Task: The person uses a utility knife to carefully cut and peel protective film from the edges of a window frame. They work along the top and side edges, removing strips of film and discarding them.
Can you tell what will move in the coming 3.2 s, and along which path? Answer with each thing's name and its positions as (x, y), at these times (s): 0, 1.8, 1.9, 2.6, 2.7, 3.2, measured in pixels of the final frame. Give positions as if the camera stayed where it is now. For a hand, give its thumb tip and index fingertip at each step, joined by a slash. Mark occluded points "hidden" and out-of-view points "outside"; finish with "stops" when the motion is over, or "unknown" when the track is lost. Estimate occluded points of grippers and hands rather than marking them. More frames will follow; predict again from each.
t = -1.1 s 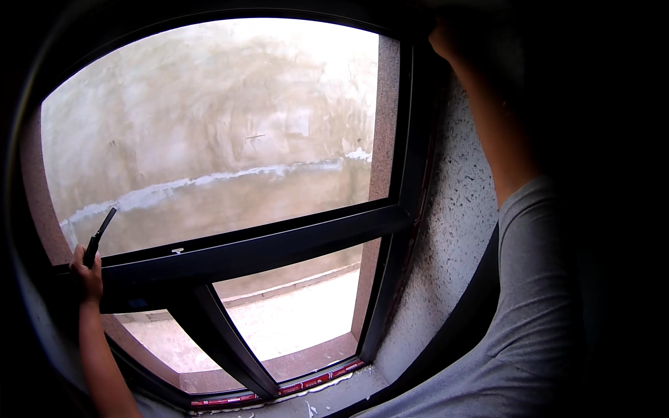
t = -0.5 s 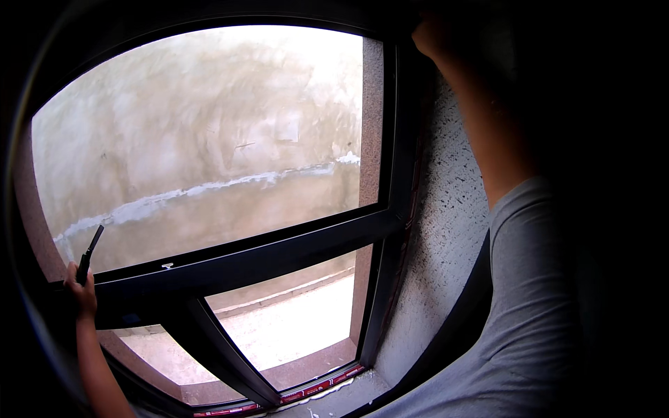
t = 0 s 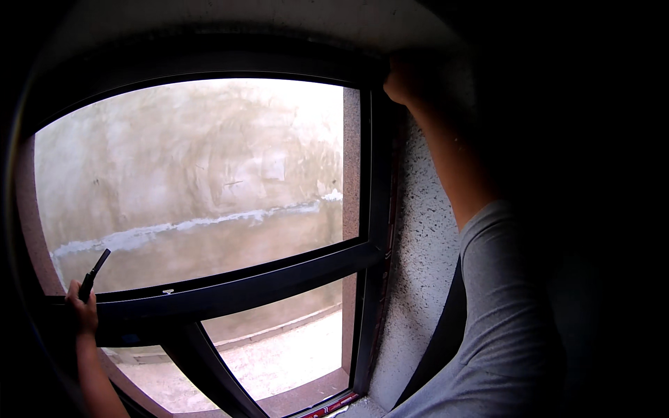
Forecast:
black utility knife: (92, 276) (78, 269) (78, 269) (67, 270) (61, 266) (81, 260)
red and black strip of protective film: (393, 225) (371, 350) (372, 349) outside outside (501, 396)
left hand: (87, 289)/(82, 294) (79, 280)/(76, 285) (78, 280)/(76, 284) (69, 274)/(65, 273) (68, 280)/(63, 277) (74, 275)/(71, 276)
right hand: (393, 76)/(395, 61) (384, 322)/(375, 333) (384, 321)/(376, 332) outside outside (497, 385)/(501, 383)

